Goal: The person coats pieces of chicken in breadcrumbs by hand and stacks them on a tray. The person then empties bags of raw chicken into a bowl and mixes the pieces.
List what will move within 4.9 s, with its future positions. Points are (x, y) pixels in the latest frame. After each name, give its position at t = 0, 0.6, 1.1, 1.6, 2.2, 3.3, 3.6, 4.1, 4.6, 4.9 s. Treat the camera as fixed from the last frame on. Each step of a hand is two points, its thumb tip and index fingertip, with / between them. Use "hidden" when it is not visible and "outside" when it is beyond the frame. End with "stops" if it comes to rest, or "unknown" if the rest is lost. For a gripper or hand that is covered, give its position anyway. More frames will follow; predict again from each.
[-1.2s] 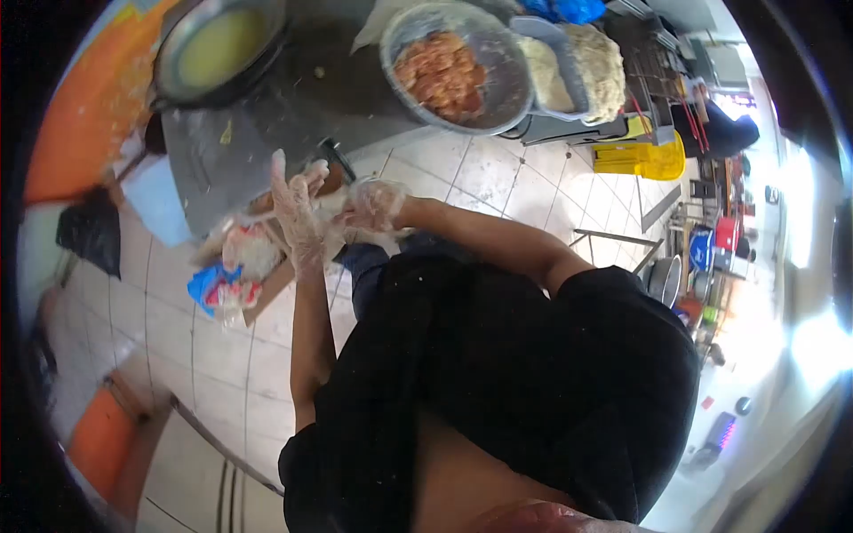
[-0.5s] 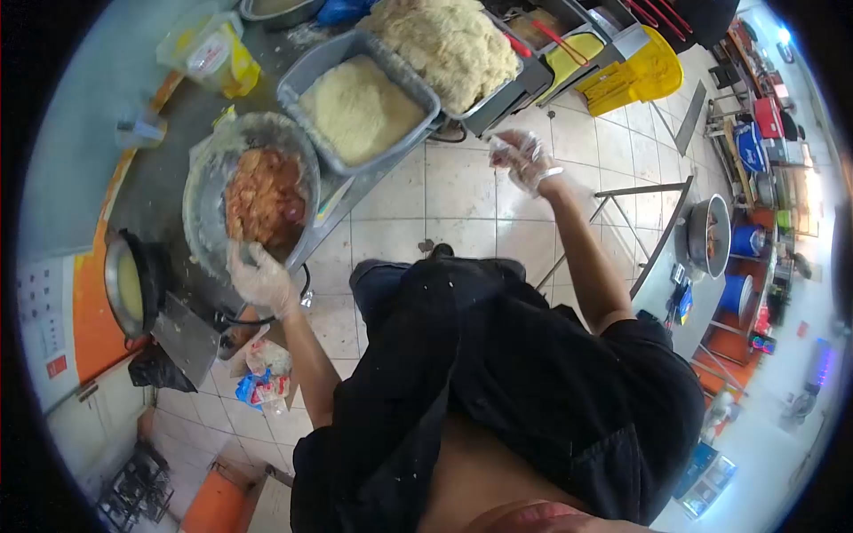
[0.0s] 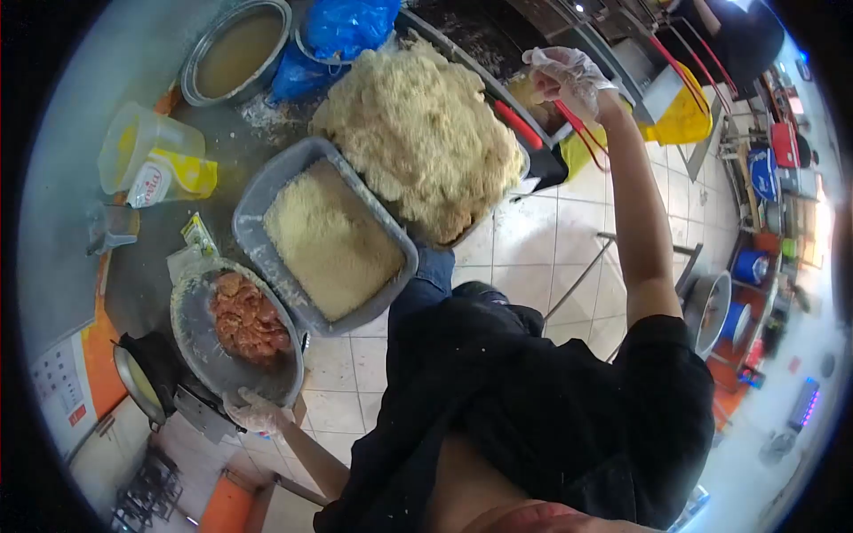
breaded chicken piece: hidden (404, 59) (408, 50) (447, 6) (438, 78) hidden hidden hidden hidden hidden
left hand: (241, 391)/(227, 394) (248, 393)/(245, 408) (252, 395)/(253, 413) (253, 395)/(255, 412) (253, 395)/(252, 409) (254, 395)/(252, 410) (253, 395)/(252, 412) (253, 393)/(252, 406) stops
right hand: (532, 63)/(523, 65) (437, 40)/(410, 43) (437, 33)/(430, 32) outside (434, 71)/(442, 64) (374, 94)/(366, 75) (408, 95)/(408, 70) (403, 90)/(404, 61) (399, 98)/(392, 60) (426, 111)/(424, 88)

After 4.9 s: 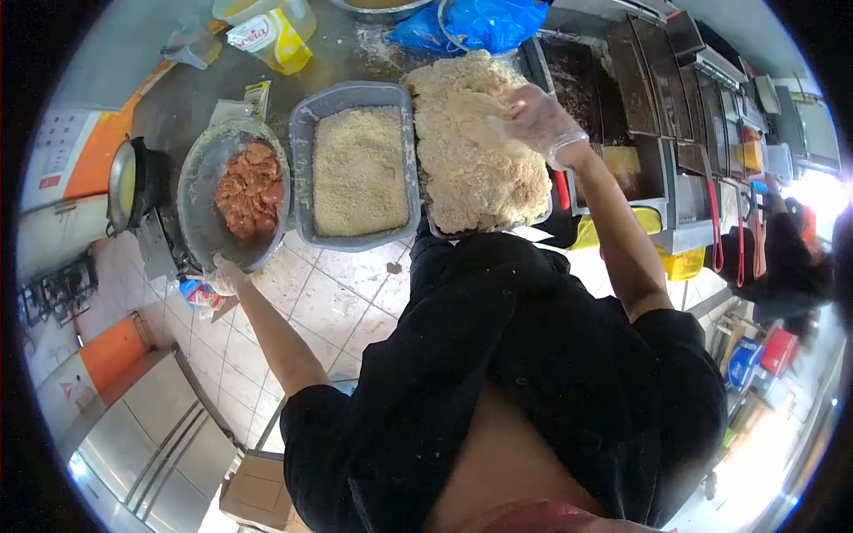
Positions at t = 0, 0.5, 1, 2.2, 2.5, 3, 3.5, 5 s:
grey tub of breadcrumbs: (355, 167) (355, 167) (355, 167) (364, 161) (339, 148) (329, 151) stops
left hand: (216, 254)/(209, 264) (216, 255)/(209, 266) (215, 255)/(209, 266) (183, 235)/(175, 234) (184, 234)/(176, 231) (162, 233)/(177, 213) (190, 243)/(205, 225) (216, 212)/(215, 196)
right hand: (498, 124)/(508, 108) (515, 139)/(527, 127) (475, 101)/(475, 64) (384, 206)/(421, 200) (367, 177)/(396, 171) (281, 187)/(292, 162) (219, 212)/(227, 204) (280, 260)/(286, 222)

